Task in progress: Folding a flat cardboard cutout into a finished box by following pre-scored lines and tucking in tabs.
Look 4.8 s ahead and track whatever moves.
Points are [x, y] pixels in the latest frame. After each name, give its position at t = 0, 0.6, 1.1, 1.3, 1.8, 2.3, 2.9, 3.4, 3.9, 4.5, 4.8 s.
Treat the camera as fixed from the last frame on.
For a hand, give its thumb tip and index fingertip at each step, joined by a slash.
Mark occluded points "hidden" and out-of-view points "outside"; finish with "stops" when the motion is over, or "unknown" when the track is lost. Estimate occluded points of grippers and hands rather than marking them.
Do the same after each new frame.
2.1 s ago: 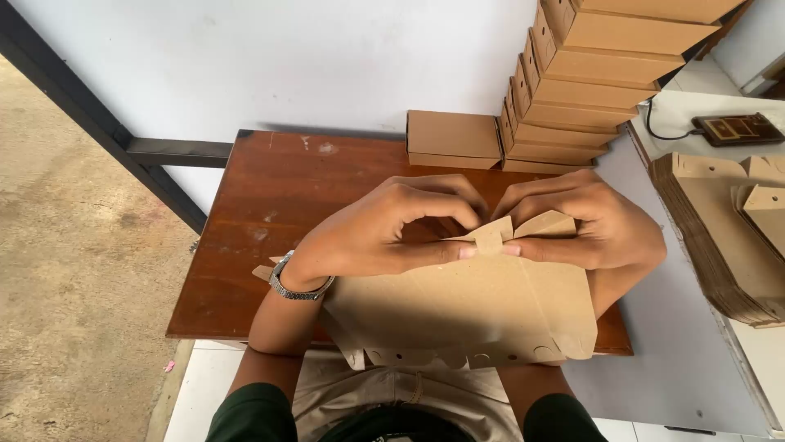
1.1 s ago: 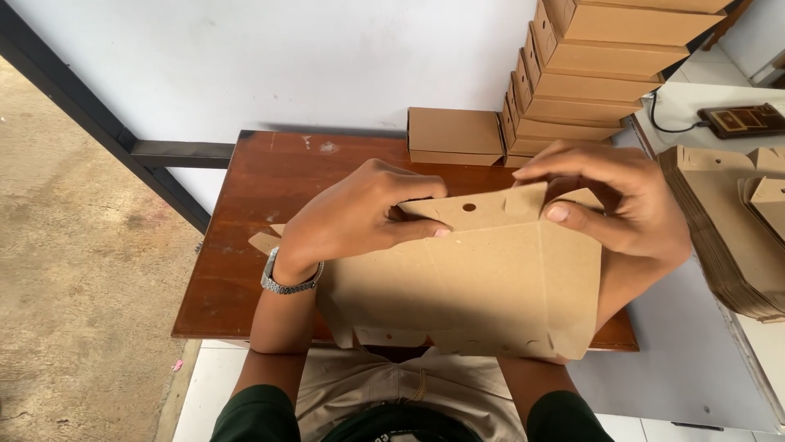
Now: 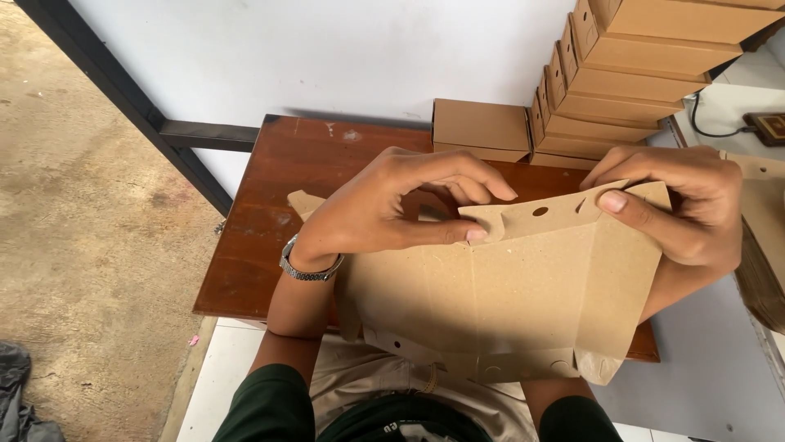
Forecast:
flat brown cardboard box cutout: [491, 292] [491, 298] [492, 298] [485, 297] [458, 272] [446, 211] [448, 278] [450, 287] stops
left hand: [485, 237]/[507, 197] [480, 236]/[502, 196] [476, 238]/[500, 189] [481, 237]/[500, 190] [455, 214]/[468, 170] [412, 144]/[408, 148] [470, 214]/[464, 203] [477, 217]/[481, 175] [488, 217]/[483, 211] [482, 226]/[471, 217] [486, 212]/[470, 215]
right hand: [603, 191]/[594, 195] [610, 193]/[601, 201] [620, 200]/[613, 178] [593, 214]/[601, 182] [525, 205]/[524, 190] unknown

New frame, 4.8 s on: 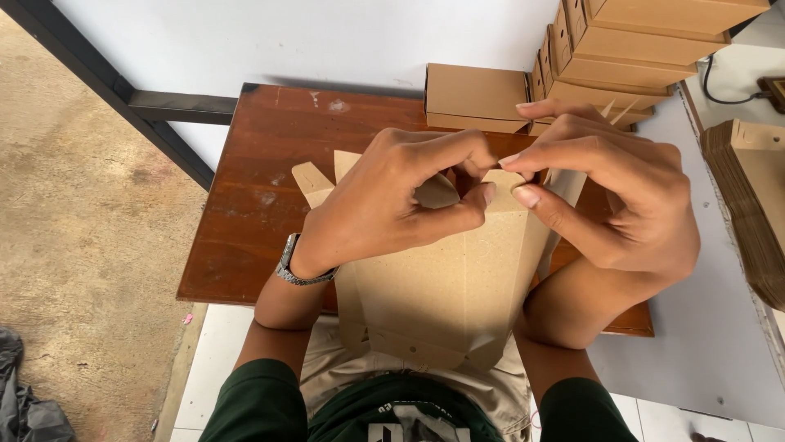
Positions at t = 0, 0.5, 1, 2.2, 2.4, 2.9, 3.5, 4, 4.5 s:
flat brown cardboard box cutout: [451, 280] [456, 281] [455, 281] [469, 240] [472, 235] [477, 236] [474, 238] stops
left hand: [487, 190]/[470, 195] [492, 207]/[483, 195] [488, 198]/[477, 198] [491, 182]/[481, 168] [484, 186]/[496, 171] [494, 188]/[485, 184] [488, 197]/[483, 185] stops
right hand: [518, 183]/[517, 165] [526, 184]/[538, 166] [525, 188]/[533, 168] [540, 160]/[538, 148] [542, 153]/[549, 139] [541, 163]/[544, 152] [532, 167]/[533, 155] stops

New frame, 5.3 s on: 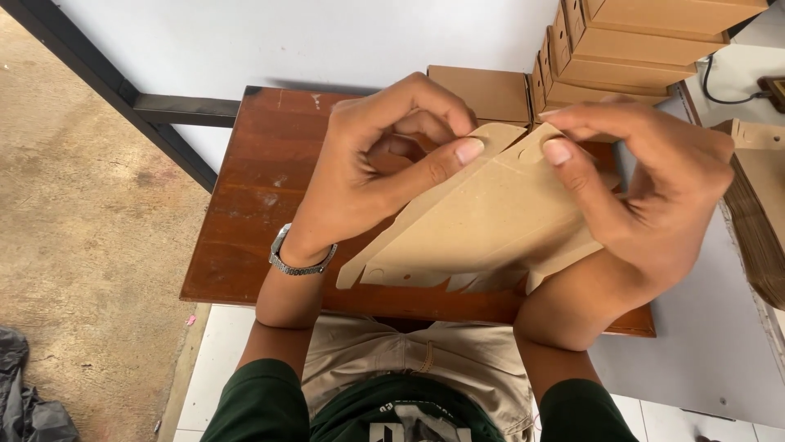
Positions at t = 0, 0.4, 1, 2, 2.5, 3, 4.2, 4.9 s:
flat brown cardboard box cutout: [491, 215] [493, 226] [493, 225] [491, 225] [493, 224] [497, 223] [577, 123] [457, 111]
left hand: [476, 150]/[466, 142] [491, 163]/[479, 158] [489, 150]/[498, 160] [485, 150]/[483, 162] [481, 157]/[487, 159] [486, 156]/[481, 168] [377, 252]/[418, 78] [410, 102]/[459, 90]
right hand: [548, 134]/[557, 118] [510, 150]/[521, 148] [521, 147]/[523, 152] [515, 144]/[529, 154] [511, 149]/[525, 161] [516, 148]/[523, 158] outside/[784, 92] [520, 163]/[548, 94]

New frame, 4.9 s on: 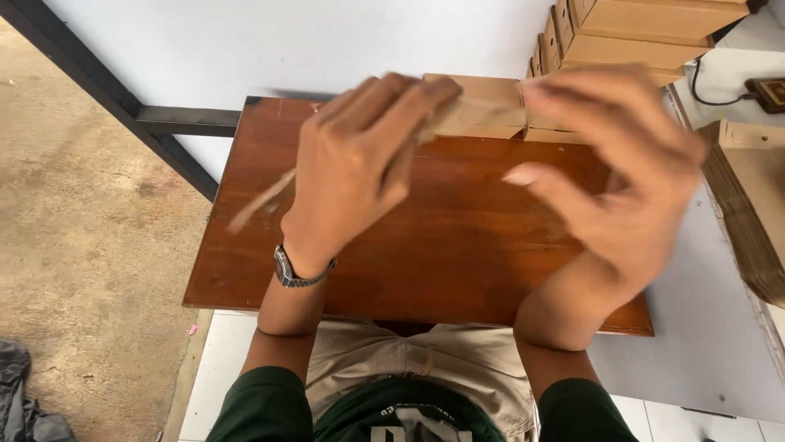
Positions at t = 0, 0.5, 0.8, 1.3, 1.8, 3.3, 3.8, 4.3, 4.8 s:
flat brown cardboard box cutout: [448, 117] [445, 181] [454, 190] [470, 200] [470, 199] [468, 215] [439, 185] [453, 200] [456, 205]
left hand: [403, 109]/[449, 96] [457, 147]/[456, 139] [467, 159]/[470, 143] [472, 156]/[461, 148] [473, 160]/[459, 152] [470, 170]/[457, 159] [426, 140]/[411, 133] [445, 155]/[452, 138] [449, 154]/[452, 143]
right hand: [509, 164]/[534, 98] [503, 113]/[506, 135] [514, 129]/[516, 149] [500, 139]/[505, 160] [496, 138]/[501, 160] [495, 148]/[503, 170] [553, 100]/[556, 108] [520, 123]/[518, 97] [524, 119]/[523, 82]

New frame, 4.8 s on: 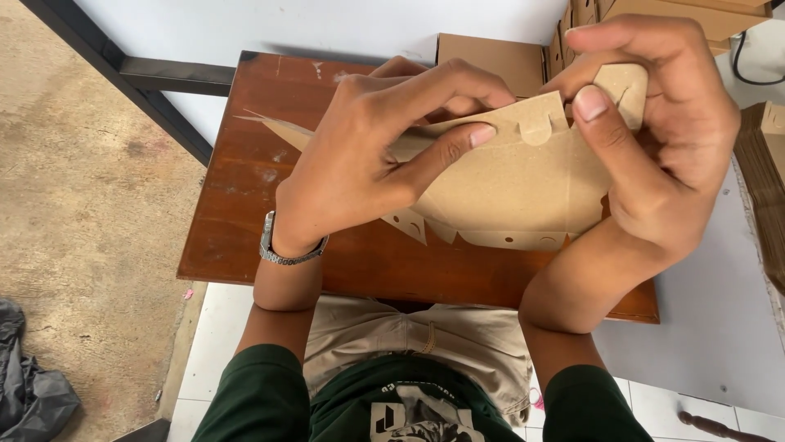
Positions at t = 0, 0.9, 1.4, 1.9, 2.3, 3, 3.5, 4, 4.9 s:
flat brown cardboard box cutout: [491, 187] [482, 212] [481, 204] [479, 195] [475, 210] [476, 217] [480, 218] [484, 217] [489, 201]
left hand: [490, 126]/[497, 112] [459, 171]/[461, 158] [484, 157]/[446, 140] [471, 147]/[444, 134] [481, 144]/[479, 133] [486, 132]/[458, 129] [491, 135]/[498, 122] [498, 157]/[481, 122] [458, 168]/[456, 125]
right hand: [584, 86]/[585, 39] [639, 153]/[673, 101] [590, 92]/[616, 59] [593, 113]/[598, 85] [518, 111]/[521, 127] [525, 111]/[526, 127] [526, 116]/[528, 127] [524, 119]/[531, 129] [505, 121]/[510, 109]

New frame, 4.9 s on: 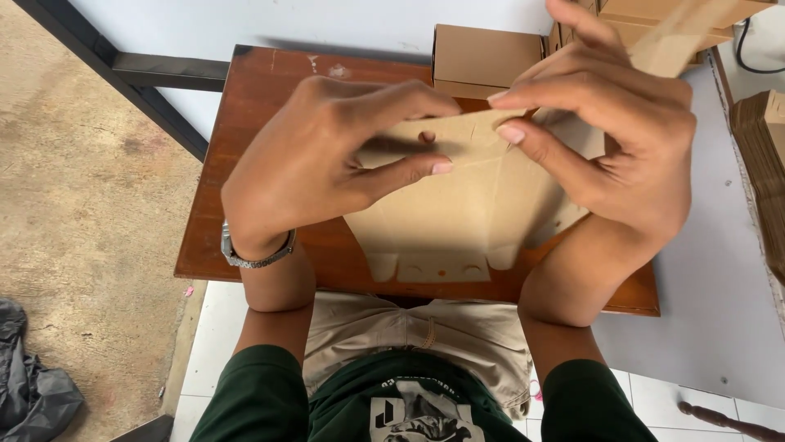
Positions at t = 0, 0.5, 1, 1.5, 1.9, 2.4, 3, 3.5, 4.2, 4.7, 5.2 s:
flat brown cardboard box cutout: [485, 196] [462, 164] [467, 183] [466, 181] [468, 211] [461, 232] [461, 238] [463, 227] [502, 216] [504, 241] [462, 210]
left hand: [452, 164]/[450, 119] [435, 73]/[397, 64] [435, 97]/[393, 94] [441, 95]/[405, 85] [515, 143]/[500, 116] [494, 190]/[515, 164] [484, 201]/[507, 180] [486, 188]/[494, 178] [506, 128]/[488, 133] [516, 138]/[523, 142] [460, 89]/[472, 89]
right hand: [500, 115]/[505, 102] [597, 61]/[613, 32] [624, 88]/[619, 66] [559, 115]/[606, 63] [520, 137]/[548, 82] [520, 184]/[537, 129] [515, 193]/[527, 145] [525, 193]/[537, 140] [537, 116]/[553, 107] [564, 123]/[570, 140] [547, 126]/[619, 35]

